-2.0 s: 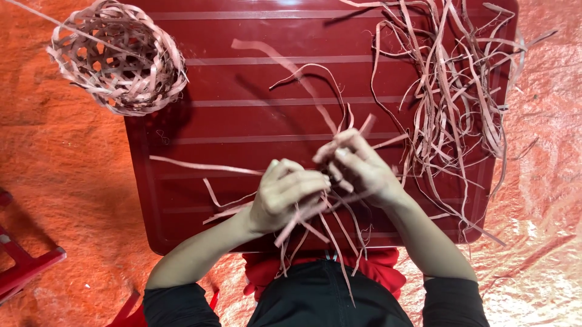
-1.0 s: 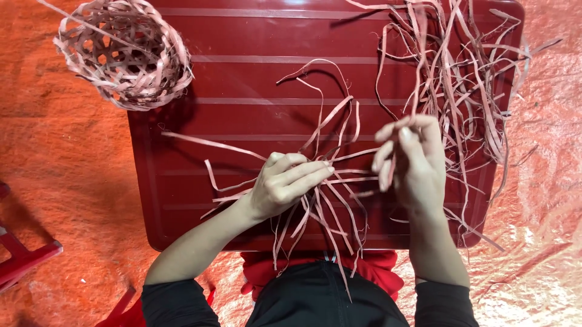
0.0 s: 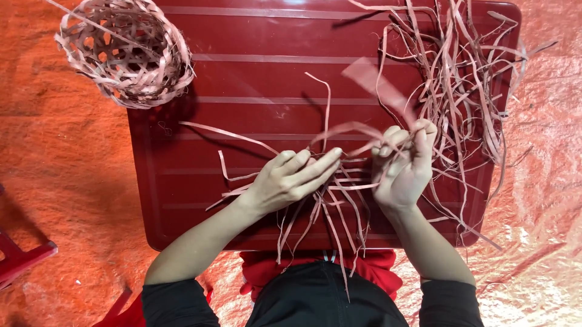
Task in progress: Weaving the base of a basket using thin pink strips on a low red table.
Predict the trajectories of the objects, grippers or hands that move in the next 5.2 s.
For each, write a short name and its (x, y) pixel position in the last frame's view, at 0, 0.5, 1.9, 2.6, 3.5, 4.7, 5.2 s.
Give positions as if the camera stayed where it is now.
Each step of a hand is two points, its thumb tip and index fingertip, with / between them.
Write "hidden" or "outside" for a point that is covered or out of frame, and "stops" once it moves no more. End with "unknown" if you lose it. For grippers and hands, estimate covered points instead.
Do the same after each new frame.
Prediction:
woven pink lattice basket base: (318, 176) (317, 178) (312, 189) (322, 182) (321, 192) (326, 181) (318, 179)
thin pink strip: (409, 123) (348, 143) (328, 171) (321, 154) (327, 154) (328, 147) (317, 148)
left hand: (315, 160)/(335, 161) (319, 167)/(334, 166) (340, 199)/(360, 208) (307, 156)/(308, 119) (290, 163)/(293, 156) (287, 153)/(289, 134) (289, 151)/(293, 141)
right hand: (425, 135)/(417, 128) (358, 157)/(349, 154) (359, 172)/(333, 166) (357, 159)/(344, 151) (365, 156)/(359, 132) (372, 148)/(378, 126) (329, 168)/(334, 142)

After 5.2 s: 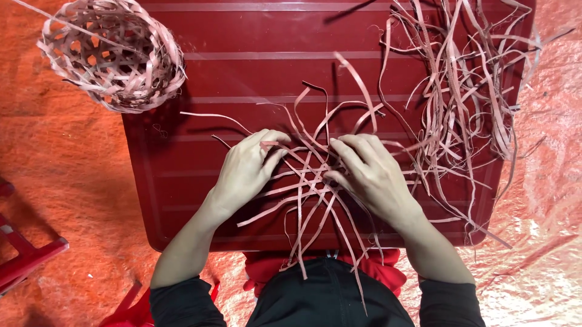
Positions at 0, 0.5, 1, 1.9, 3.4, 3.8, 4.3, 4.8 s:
left hand: (285, 151)/(289, 141) (285, 149)/(289, 129) (271, 156)/(265, 118) (285, 153)/(264, 132) (305, 190)/(305, 155) (306, 191)/(308, 156) (308, 192)/(310, 158) (309, 174)/(312, 137)
right hand: (327, 168)/(331, 142) (333, 174)/(326, 149) (332, 175)/(322, 144) (329, 177)/(324, 144) (340, 175)/(322, 155) (338, 175)/(325, 162) (314, 157)/(310, 137) (315, 161)/(312, 158)

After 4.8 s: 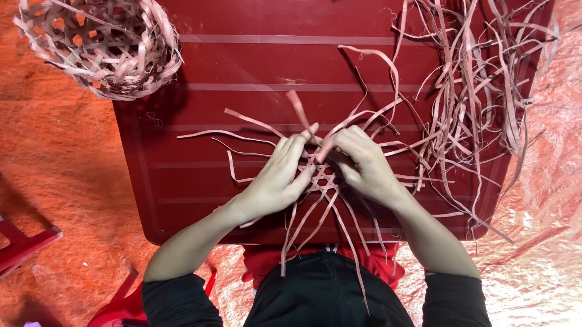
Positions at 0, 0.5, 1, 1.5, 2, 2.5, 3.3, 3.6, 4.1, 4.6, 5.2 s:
left hand: (314, 168)/(318, 129) (309, 161)/(318, 158) (302, 175)/(311, 173) (311, 185)/(323, 172) (306, 164)/(324, 146) (315, 166)/(323, 139) (313, 164)/(322, 160) (315, 156)/(324, 146) (312, 153)/(313, 133) (300, 195)/(303, 160) (297, 194)/(309, 155)
right hand: (321, 154)/(319, 151) (332, 161)/(323, 165) (324, 157)/(324, 156) (323, 154)/(329, 152) (331, 155)/(330, 144) (321, 171)/(317, 165) (324, 152)/(323, 143) (327, 144)/(323, 143) (334, 160)/(334, 148) (331, 175)/(325, 150) (331, 172)/(324, 153)

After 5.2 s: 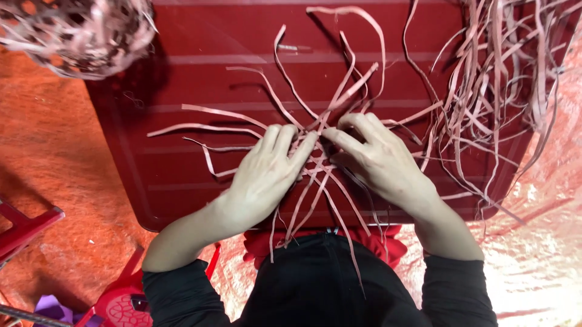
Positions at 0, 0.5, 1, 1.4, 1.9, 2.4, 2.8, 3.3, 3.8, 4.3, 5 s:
woven pink lattice basket base: (316, 157) (317, 157) (325, 150) (332, 143) (330, 142) (327, 143) (322, 143) (316, 139) (347, 130) (329, 127) (334, 121)
left hand: (297, 177)/(310, 135) (291, 162)/(309, 140) (303, 173)/(319, 124) (317, 154)/(331, 107) (317, 151)/(325, 111) (298, 170)/(322, 113) (287, 138)/(311, 106) (264, 131)/(306, 107) (305, 146)/(312, 117) (282, 144)/(307, 125) (315, 145)/(324, 125)
right hand: (334, 154)/(327, 133) (337, 151)/(326, 135) (346, 160)/(344, 138) (344, 154)/(353, 129) (345, 147)/(349, 127) (346, 147)/(356, 117) (355, 148)/(369, 141) (359, 150)/(361, 148) (414, 126)/(419, 113) outside/(574, 322) (358, 139)/(350, 128)

